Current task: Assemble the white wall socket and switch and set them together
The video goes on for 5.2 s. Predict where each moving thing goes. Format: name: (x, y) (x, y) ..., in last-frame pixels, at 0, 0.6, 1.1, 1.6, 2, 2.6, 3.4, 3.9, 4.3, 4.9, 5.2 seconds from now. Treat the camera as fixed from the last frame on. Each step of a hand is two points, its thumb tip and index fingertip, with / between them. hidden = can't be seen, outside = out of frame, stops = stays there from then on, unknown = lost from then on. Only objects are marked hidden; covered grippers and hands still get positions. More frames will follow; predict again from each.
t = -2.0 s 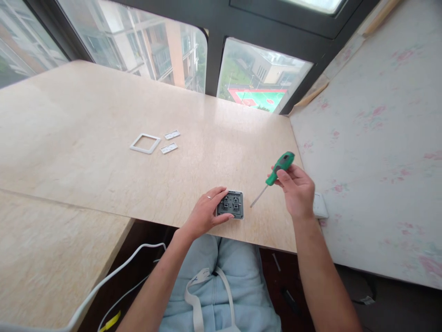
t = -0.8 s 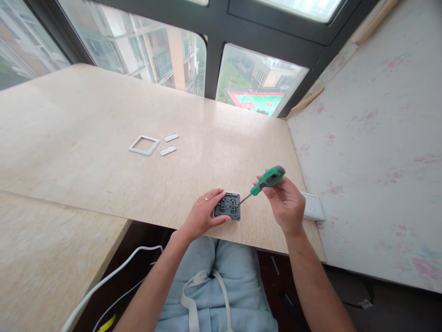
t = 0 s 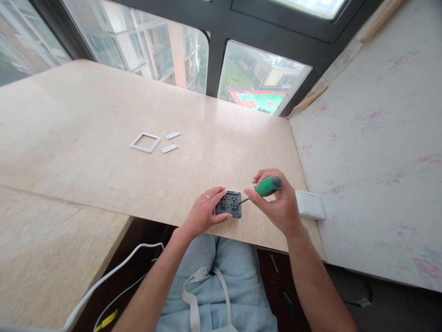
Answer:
green-handled screwdriver: (261, 189) (262, 188) (264, 192) (264, 191) (264, 192) (266, 192) (268, 191) (268, 191) (268, 192) (270, 194) (266, 198)
left hand: (230, 214)/(229, 192) (232, 218)/(229, 192) (235, 219)/(231, 189) (241, 220)/(238, 193) (242, 220)/(238, 194) (244, 219)/(238, 193) (231, 219)/(224, 190) (231, 220)/(223, 191) (230, 218)/(223, 191) (229, 217)/(224, 190) (225, 218)/(222, 188)
right hand: (248, 190)/(258, 184) (248, 192)/(260, 176) (255, 197)/(263, 182) (255, 196)/(263, 181) (255, 198)/(263, 182) (257, 197)/(265, 182) (260, 196)/(269, 181) (260, 195)/(269, 180) (252, 195)/(272, 179) (284, 194)/(284, 165) (272, 203)/(274, 176)

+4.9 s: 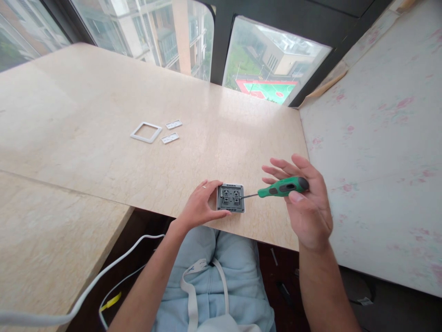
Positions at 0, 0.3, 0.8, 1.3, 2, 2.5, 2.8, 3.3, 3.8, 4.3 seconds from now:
green-handled screwdriver: (276, 190) (270, 195) (274, 191) (277, 190) (314, 193) (253, 203) stops
left hand: (230, 212)/(225, 184) (226, 212)/(224, 182) (238, 215)/(236, 184) (239, 214)/(236, 186) (238, 217)/(230, 177) (228, 215)/(222, 180) (227, 216)/(223, 182) (227, 216)/(223, 183) (228, 217)/(220, 178) (245, 214)/(240, 178)
right hand: (291, 191)/(294, 159) (277, 200)/(281, 171) (280, 194)/(285, 169) (283, 194)/(288, 171) (323, 173)/(326, 161) (236, 215)/(236, 182) (238, 211)/(235, 184) (239, 210)/(234, 183) (238, 210)/(234, 183) (241, 206)/(240, 179)

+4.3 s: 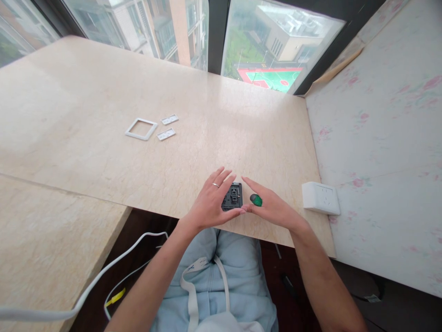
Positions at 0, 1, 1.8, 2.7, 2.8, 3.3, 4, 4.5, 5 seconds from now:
green-handled screwdriver: (258, 201) (272, 198) (275, 181) (273, 177) (279, 177) (247, 194) (269, 198) (248, 195) (250, 190)
left hand: (245, 213)/(239, 175) (244, 211)/(241, 185) stops
right hand: (241, 205)/(240, 176) (250, 197)/(251, 172) (293, 153)/(288, 158) (285, 139)/(282, 152) (259, 155)/(266, 159) (242, 193)/(240, 197) (244, 198)/(239, 202) (241, 194)/(237, 196) (241, 192)/(236, 193)

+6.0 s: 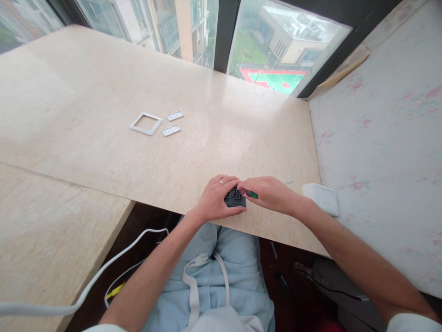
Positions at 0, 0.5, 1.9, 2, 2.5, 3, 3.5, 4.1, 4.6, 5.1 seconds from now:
green-handled screwdriver: (255, 195) (273, 188) (263, 194) (272, 194) (273, 191) (253, 192) (250, 187) (251, 189) (251, 184) (255, 186)

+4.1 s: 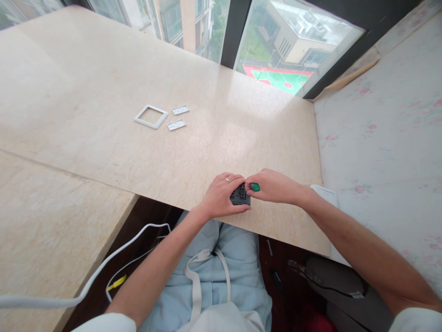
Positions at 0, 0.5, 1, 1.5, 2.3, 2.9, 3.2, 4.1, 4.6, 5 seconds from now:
green-handled screwdriver: (256, 187) (256, 182) (260, 185) (258, 183) (316, 182) (292, 182) (291, 181) (288, 181) (289, 183) (286, 183)
right hand: (251, 189)/(253, 196) (250, 192)/(250, 193) (254, 192)/(250, 194) (250, 191)/(250, 193) (325, 161)/(323, 171) (309, 170)/(305, 174) (303, 169)/(302, 174) (297, 174)/(296, 174) (297, 187)/(293, 175) (307, 183)/(289, 167)

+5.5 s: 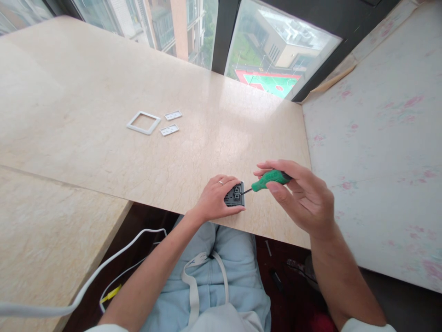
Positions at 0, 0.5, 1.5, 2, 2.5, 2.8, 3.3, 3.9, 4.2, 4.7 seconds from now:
green-handled screwdriver: (266, 182) (270, 181) (273, 184) (272, 181) (271, 182) (271, 183) (276, 186) (275, 185) (278, 187) (278, 188)
right hand: (268, 190)/(269, 163) (266, 190)/(274, 168) (266, 191)/(287, 162) (278, 189)/(283, 161) (261, 190)/(282, 163) (282, 193)/(283, 163) (268, 190)/(282, 173) (288, 192)/(288, 169) (268, 188)/(297, 175) (291, 191)/(288, 175)

